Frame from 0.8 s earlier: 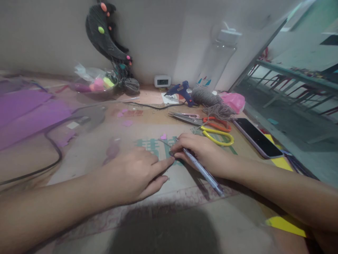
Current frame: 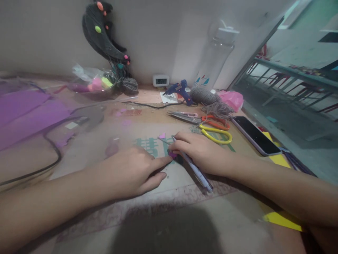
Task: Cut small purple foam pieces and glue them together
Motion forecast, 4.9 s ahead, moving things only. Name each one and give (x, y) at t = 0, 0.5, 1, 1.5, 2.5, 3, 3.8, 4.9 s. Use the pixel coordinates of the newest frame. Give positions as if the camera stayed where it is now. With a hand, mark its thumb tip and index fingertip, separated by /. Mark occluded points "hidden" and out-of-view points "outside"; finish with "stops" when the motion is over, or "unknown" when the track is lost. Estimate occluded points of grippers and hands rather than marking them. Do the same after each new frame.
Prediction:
lavender pen: (195, 169) (198, 173) (202, 169) (195, 143) (202, 139) (203, 139) (208, 128) (208, 129)
small purple foam piece: (172, 155) (172, 154) (173, 154) (173, 154) (173, 154) (173, 154) (173, 155) (161, 149)
left hand: (163, 174)/(171, 161) (163, 174)/(171, 161) (162, 175)/(171, 160) (162, 175)/(170, 162) (163, 174)/(169, 160) (162, 174)/(169, 161) (162, 176)/(167, 164) (154, 147)/(162, 148)
right hand: (176, 152)/(174, 155) (175, 154)/(173, 155) (176, 155)/(174, 157) (179, 136)/(176, 128) (171, 147)/(181, 148) (173, 145)/(183, 147) (176, 134)/(187, 138) (174, 129)/(179, 133)

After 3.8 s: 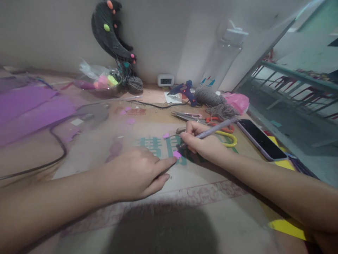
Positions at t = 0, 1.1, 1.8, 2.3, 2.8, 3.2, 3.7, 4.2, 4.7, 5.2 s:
lavender pen: (214, 130) (214, 131) (208, 133) (203, 131) (200, 134) stops
small purple foam piece: (177, 155) (165, 149) (135, 120) (124, 111) (124, 111) (124, 111) (124, 111) (127, 114) (124, 113) (125, 112)
left hand: (165, 176)/(171, 164) (158, 147)/(166, 148) (136, 123)/(136, 123) (120, 109)/(127, 110) (139, 120)/(139, 120) (138, 119)/(141, 119) (122, 102)/(129, 101) (126, 113)/(131, 112) (118, 113)/(120, 114) (121, 109)/(127, 108)
right hand: (180, 134)/(192, 139) (179, 129)/(183, 134) (178, 131)/(181, 135) (180, 133)/(177, 132) (178, 134)/(176, 134) (178, 133)/(175, 133) (177, 134)/(174, 135) stops

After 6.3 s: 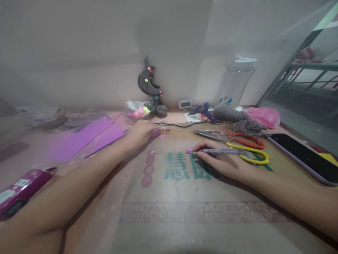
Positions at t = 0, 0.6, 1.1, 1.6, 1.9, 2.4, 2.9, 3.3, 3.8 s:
lavender pen: (220, 151) (222, 150) (224, 149) (224, 141) (223, 162) (195, 154) (199, 165) (199, 162) (191, 137)
left hand: (158, 133)/(163, 131) (157, 133)/(161, 132) (151, 126)/(153, 124) (188, 168)/(192, 157) (185, 161)/(186, 154) (195, 145)/(197, 144) (213, 208)/(202, 175) (211, 205)/(198, 176) (191, 147)/(190, 152)
right hand: (198, 153)/(195, 152) (199, 151)/(197, 150) (200, 149)/(198, 149) (203, 141)/(201, 143) (199, 154)/(194, 152) (203, 152)/(205, 151) (204, 149)/(199, 142) (207, 149)/(199, 141) (208, 140)/(203, 135)

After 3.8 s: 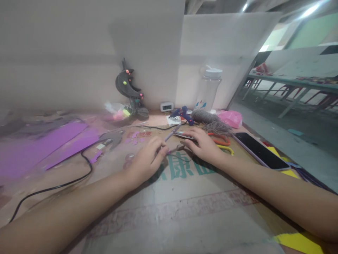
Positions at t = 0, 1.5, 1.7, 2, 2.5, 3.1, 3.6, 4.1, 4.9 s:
pink thread snips: (190, 133) (190, 133) (190, 133) (190, 133) (190, 133) (190, 133) (188, 134) (187, 135) (185, 155)
left hand: (167, 148)/(167, 153) (118, 130)/(117, 132) (129, 134)/(129, 134) (158, 146)/(159, 144) (165, 156)/(168, 151) (158, 152)/(166, 149) (165, 149)/(163, 153) (166, 152)/(169, 149) (172, 154)/(175, 151)
right hand: (184, 141)/(181, 136) (183, 146)/(181, 146) (189, 138)/(186, 137) (186, 141)/(184, 140) (180, 151)/(180, 154) (178, 152)/(176, 148) (188, 134)/(186, 130) (190, 134)/(188, 135) (176, 158)/(175, 161)

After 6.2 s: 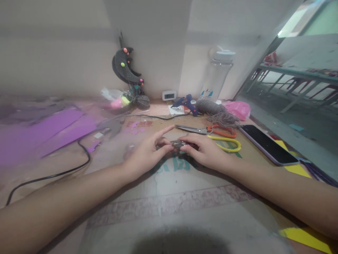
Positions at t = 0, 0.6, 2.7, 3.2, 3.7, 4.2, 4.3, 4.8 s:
pink thread snips: (180, 144) (180, 146) (184, 153) (184, 153) (184, 153) (184, 153) (184, 153) hidden
short gray yarn strand: (173, 143) (174, 146) hidden hidden hidden hidden (177, 137) (178, 132)
left hand: (172, 146)/(173, 126) (173, 147)/(175, 127) (170, 143)/(175, 133) (171, 143)/(175, 133) (170, 140)/(174, 138) (168, 141)/(172, 133) (170, 144)/(172, 138) (173, 145)/(174, 146)

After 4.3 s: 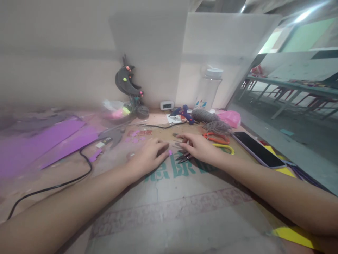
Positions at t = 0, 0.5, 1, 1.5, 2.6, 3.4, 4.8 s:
small purple foam piece: (171, 152) (171, 153) (172, 151) (174, 144) (167, 141) (169, 143) (170, 146)
pink thread snips: (183, 158) hidden hidden hidden (198, 131) (190, 132) (190, 132)
blue hot glue gun: (182, 112) (182, 112) (182, 112) (182, 112) (182, 112) (180, 112) (202, 154)
left hand: (169, 151)/(170, 145) (171, 152)/(173, 153) (171, 150)/(172, 143) (171, 147)/(172, 148) (166, 141)/(163, 148) (167, 144)/(164, 150) (168, 146)/(162, 153)
right hand: (180, 145)/(176, 139) (181, 143)/(177, 135) (173, 151)/(175, 154) (176, 146)/(176, 148) (193, 133)/(194, 135) (180, 115)/(182, 114) (193, 159)/(201, 160)

